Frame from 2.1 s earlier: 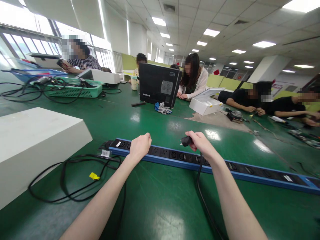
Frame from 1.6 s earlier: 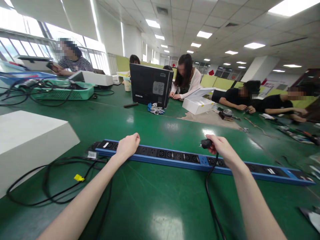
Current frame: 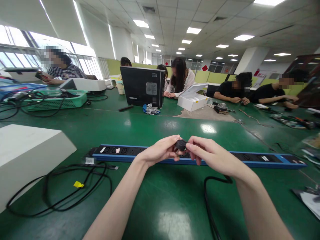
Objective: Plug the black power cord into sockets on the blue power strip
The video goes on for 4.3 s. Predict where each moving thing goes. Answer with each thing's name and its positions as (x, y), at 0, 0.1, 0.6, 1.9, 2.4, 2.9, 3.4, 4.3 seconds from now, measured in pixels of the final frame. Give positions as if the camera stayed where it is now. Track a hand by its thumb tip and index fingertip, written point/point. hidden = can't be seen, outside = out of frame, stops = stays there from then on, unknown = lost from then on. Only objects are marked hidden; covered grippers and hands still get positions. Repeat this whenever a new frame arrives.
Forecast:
black power cord with plug: (215, 178) (221, 179) (228, 176) (182, 183) (183, 183) (183, 183) (184, 185) (183, 186)
left hand: (181, 135)/(186, 145) (180, 133)/(186, 144) (239, 227)/outside (159, 143)/(158, 145) stops
right hand: (188, 144)/(191, 154) (189, 143)/(194, 155) (201, 132)/(200, 139) (174, 149)/(180, 153) (174, 150)/(179, 154) stops

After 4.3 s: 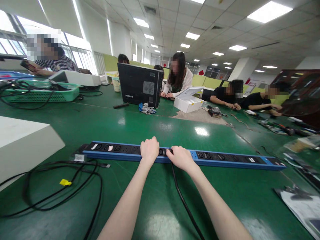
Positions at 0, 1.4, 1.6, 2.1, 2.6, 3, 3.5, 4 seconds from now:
black power cord with plug: (176, 185) (220, 186) (218, 189) (215, 189) (210, 190) stops
right hand: (169, 150)/(173, 155) (201, 147)/(207, 154) (197, 149)/(205, 156) (194, 151)/(201, 156) (193, 151)/(198, 155) stops

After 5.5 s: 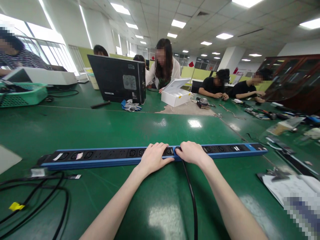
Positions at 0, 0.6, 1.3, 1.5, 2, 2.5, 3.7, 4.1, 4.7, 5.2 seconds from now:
black power cord with plug: (190, 187) (190, 187) (189, 183) (189, 183) (190, 186) (189, 184) (206, 184) (233, 186) (227, 186) (222, 184)
right hand: (177, 148)/(183, 151) (177, 147)/(182, 150) (176, 147)/(183, 150) (176, 148)/(183, 150) (177, 147)/(182, 151) (177, 148)/(183, 152) (189, 140)/(198, 148) (212, 141)/(219, 148) (207, 149)/(213, 153) (205, 148)/(208, 148)

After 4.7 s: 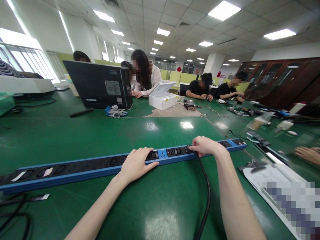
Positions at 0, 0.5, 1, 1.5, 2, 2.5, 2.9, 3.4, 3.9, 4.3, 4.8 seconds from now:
black power cord with plug: (208, 183) (204, 182) (201, 183) (201, 185) (202, 184) (201, 182) (202, 179) (200, 178) (201, 182) stops
left hand: (157, 163)/(155, 150) (157, 163)/(154, 150) (157, 163)/(154, 150) (157, 162)/(155, 150) (157, 162)/(155, 149) (158, 162)/(155, 150) (179, 159)/(174, 144) (183, 157)/(177, 147) stops
right hand: (190, 148)/(196, 152) (188, 148)/(191, 148) (187, 147)/(188, 146) (186, 149)/(188, 149) (185, 150)/(187, 150) (186, 148)/(190, 148) (198, 141)/(202, 144) (187, 147)/(192, 149) stops

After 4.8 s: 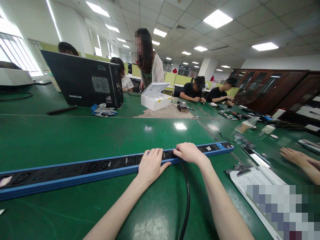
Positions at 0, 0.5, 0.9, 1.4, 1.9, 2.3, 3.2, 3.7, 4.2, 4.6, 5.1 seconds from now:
black power cord with plug: (188, 188) (202, 179) (198, 178) (168, 185) (182, 173) (175, 155) (162, 167) stops
left hand: (171, 162)/(165, 151) (170, 162)/(165, 150) (178, 161)/(176, 151) (183, 151)/(183, 152) (189, 162)/(187, 162) (185, 159)/(186, 164) (157, 153)/(158, 151) (155, 153)/(156, 153) stops
right hand: (174, 150)/(180, 154) (189, 140)/(194, 147) (187, 140)/(187, 140) (193, 144)/(189, 145) (207, 128)/(205, 124) (210, 134)/(214, 134) (189, 144)/(195, 145) stops

